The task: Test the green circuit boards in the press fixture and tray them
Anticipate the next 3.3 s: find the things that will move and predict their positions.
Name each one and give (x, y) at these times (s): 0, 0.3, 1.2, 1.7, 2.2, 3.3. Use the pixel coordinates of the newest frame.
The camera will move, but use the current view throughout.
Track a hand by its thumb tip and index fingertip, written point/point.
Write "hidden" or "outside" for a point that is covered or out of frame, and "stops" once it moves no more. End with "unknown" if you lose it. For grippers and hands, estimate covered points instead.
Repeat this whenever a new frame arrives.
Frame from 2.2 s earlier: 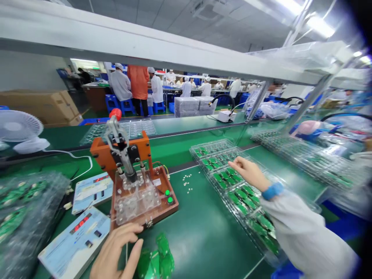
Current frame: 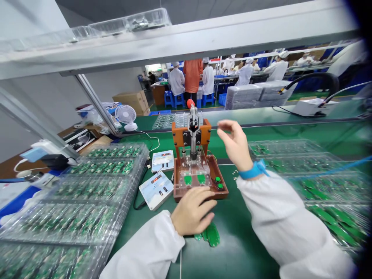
red-handled press lever: (191, 104) (190, 103) (192, 143) (194, 144) (196, 143) (197, 143)
left hand: (210, 212)/(215, 203) (214, 220)/(219, 207) (216, 218)/(219, 209) (197, 206)/(204, 205) (164, 192)/(167, 166) (160, 197)/(162, 167)
right hand: (218, 132)/(218, 126) (188, 82)/(184, 100) (197, 166)/(188, 153) (196, 167)/(190, 153) stops

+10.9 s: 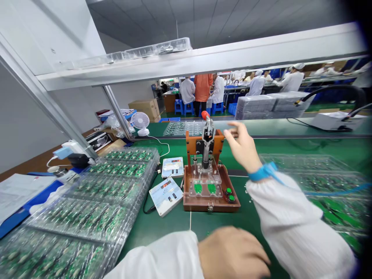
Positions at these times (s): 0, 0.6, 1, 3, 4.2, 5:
green circuit board: (198, 188) (197, 188) (204, 199) hidden hidden hidden
green circuit board: (212, 188) (211, 189) (213, 197) hidden hidden hidden
green circuit board: hidden (222, 249) (222, 249) (222, 249) (224, 251) (214, 189)
right hand: (223, 133)/(224, 126) (212, 185)/(209, 182) (213, 195)/(209, 192) (303, 158)/(313, 165) (222, 266)/(215, 248) (211, 192)/(209, 183)

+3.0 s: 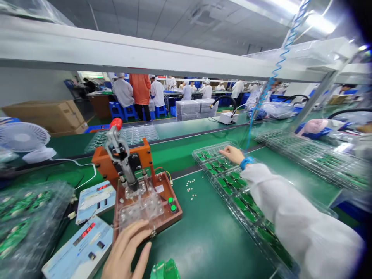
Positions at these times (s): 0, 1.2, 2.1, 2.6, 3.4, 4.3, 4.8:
green circuit board: (156, 272) (156, 272) outside outside (135, 219) (135, 218) (131, 220)
green circuit board: (172, 271) outside (153, 210) (151, 210) (150, 212) (147, 217) (143, 216)
left hand: (146, 243)/(150, 232) outside outside outside (136, 223)/(135, 219) (133, 224)/(135, 220) (172, 266)/(176, 245)
right hand: (218, 148)/(223, 152) outside (151, 215)/(147, 205) (152, 215)/(150, 207) (151, 215)/(150, 209) (155, 218)/(150, 211) (147, 127)/(143, 118)

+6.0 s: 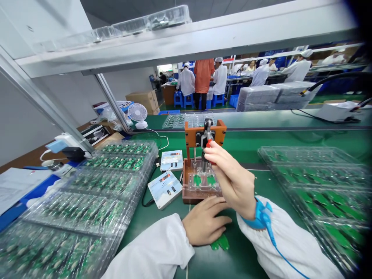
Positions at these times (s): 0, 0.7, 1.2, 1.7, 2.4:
left hand: (226, 228)/(231, 221) (178, 171)/(180, 172) (172, 193)/(175, 165) (168, 195)/(170, 165) (168, 196)/(171, 166)
right hand: (214, 167)/(204, 155) (209, 170)/(209, 152) stops

